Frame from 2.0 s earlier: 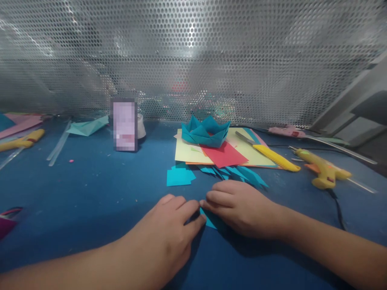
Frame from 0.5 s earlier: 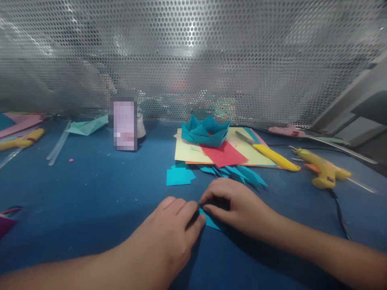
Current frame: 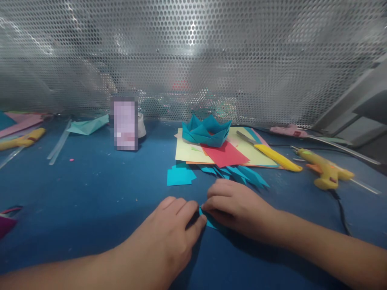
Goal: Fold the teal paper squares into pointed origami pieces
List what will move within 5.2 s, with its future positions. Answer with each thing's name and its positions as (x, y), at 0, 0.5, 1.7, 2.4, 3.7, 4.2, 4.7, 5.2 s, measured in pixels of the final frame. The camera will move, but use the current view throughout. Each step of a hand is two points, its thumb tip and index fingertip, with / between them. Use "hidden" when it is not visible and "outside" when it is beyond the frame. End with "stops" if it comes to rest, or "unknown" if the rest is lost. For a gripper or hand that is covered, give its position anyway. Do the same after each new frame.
small folded teal paper: (209, 218) (210, 219) (212, 219) (206, 215) (207, 209) (206, 211) stops
left hand: (186, 231)/(204, 223) (187, 231)/(203, 224) (187, 233)/(203, 226) (185, 225)/(201, 222) (180, 211)/(202, 223) (177, 211)/(201, 224) (178, 213)/(207, 221) (178, 215)/(202, 225)
right hand: (208, 207)/(206, 213) (208, 210)/(206, 215) (226, 213)/(232, 221) (211, 217)/(201, 212) (218, 215)/(215, 218) (213, 214)/(212, 219) (214, 212)/(217, 217) (212, 210)/(216, 214)

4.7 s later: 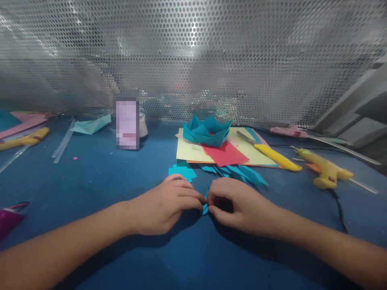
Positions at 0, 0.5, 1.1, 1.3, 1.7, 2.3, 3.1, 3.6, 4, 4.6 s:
small folded teal paper: (206, 208) (204, 208) (206, 207) (205, 208) (206, 207) (210, 203) (208, 202) (209, 206) (208, 199) (202, 206)
left hand: (179, 207)/(207, 215) (178, 209)/(201, 219) (182, 210)/(206, 218) (182, 210)/(206, 219) (185, 211)/(204, 220) (184, 216)/(201, 223) (186, 216)/(202, 223) (187, 218)/(205, 223) (182, 217)/(202, 218) (191, 215)/(208, 215)
right hand: (213, 207)/(216, 211) (211, 205)/(215, 208) (211, 205)/(213, 207) (211, 205)/(213, 208) (212, 202)/(212, 203) (224, 195)/(218, 199) (223, 206)/(215, 210) (220, 193)/(203, 190) (225, 187)/(212, 184) (217, 192)/(206, 192)

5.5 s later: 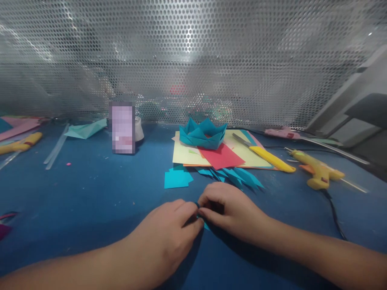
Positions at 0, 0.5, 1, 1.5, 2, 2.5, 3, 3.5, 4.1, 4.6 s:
small folded teal paper: (203, 219) (201, 211) (198, 211) stops
left hand: (192, 228)/(200, 228) (190, 226)/(205, 217) stops
right hand: (203, 208)/(204, 213) (202, 198)/(200, 201) (199, 201)/(198, 203) (201, 205)/(198, 206) (199, 198)/(198, 202) (200, 200)/(200, 203) (205, 203)/(198, 204) (206, 205)/(198, 205) (208, 210)/(198, 206) (207, 211)/(203, 211)

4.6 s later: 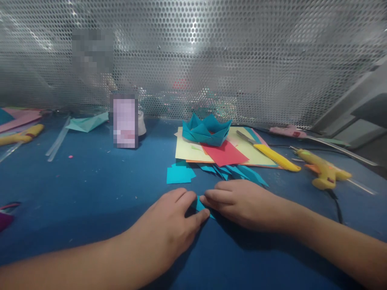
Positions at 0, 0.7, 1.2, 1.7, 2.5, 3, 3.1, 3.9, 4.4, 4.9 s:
small folded teal paper: (201, 205) (201, 205) (201, 202) (204, 205) (205, 198) (205, 197) (205, 196) (205, 195) stops
left hand: (196, 220)/(208, 214) (196, 220)/(208, 214) (196, 218)/(208, 211) (180, 201)/(199, 201) (185, 205)/(205, 207) (186, 205)/(207, 205) (185, 205)/(208, 204) (187, 207)/(208, 204) (185, 208)/(207, 207) (183, 210)/(206, 207)
right hand: (213, 208)/(207, 207) (211, 206)/(202, 204) (212, 213)/(208, 204) (216, 197)/(208, 208) (214, 191)/(207, 199) (212, 199)/(207, 202) (212, 199)/(208, 203) (211, 203)/(209, 202) (208, 203)/(209, 204) (206, 198)/(211, 201)

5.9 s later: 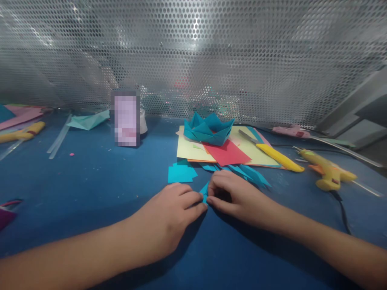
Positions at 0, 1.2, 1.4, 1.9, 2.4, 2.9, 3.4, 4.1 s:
small folded teal paper: (205, 194) (211, 202) (212, 204) (213, 206) (211, 205) (210, 203) (211, 204) (212, 206)
left hand: (186, 215)/(207, 211) (204, 217)/(211, 213) (201, 214)/(209, 209) (206, 222)/(215, 216) (204, 222)/(212, 216) (202, 223)/(213, 214) (202, 222)/(211, 217) (204, 225)/(214, 215)

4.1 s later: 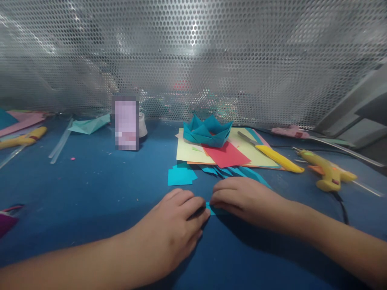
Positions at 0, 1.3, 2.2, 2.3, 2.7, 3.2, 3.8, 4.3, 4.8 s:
small folded teal paper: (210, 209) (210, 209) (213, 209) (213, 209) (209, 205) (208, 202) stops
left hand: (202, 227)/(212, 217) (202, 229)/(210, 221) (201, 229)/(213, 221) (201, 229)/(213, 220) (202, 221)/(212, 218) (201, 221)/(213, 221) (196, 219)/(212, 217) (194, 217)/(207, 220) (193, 218)/(207, 219)
right hand: (215, 200)/(212, 207) (218, 206)/(221, 214) (224, 208)/(229, 215) (225, 211)/(229, 215) (220, 208)/(217, 211) (219, 201)/(211, 208) (215, 204)/(212, 209) (212, 201)/(213, 205) (212, 200)/(214, 203)

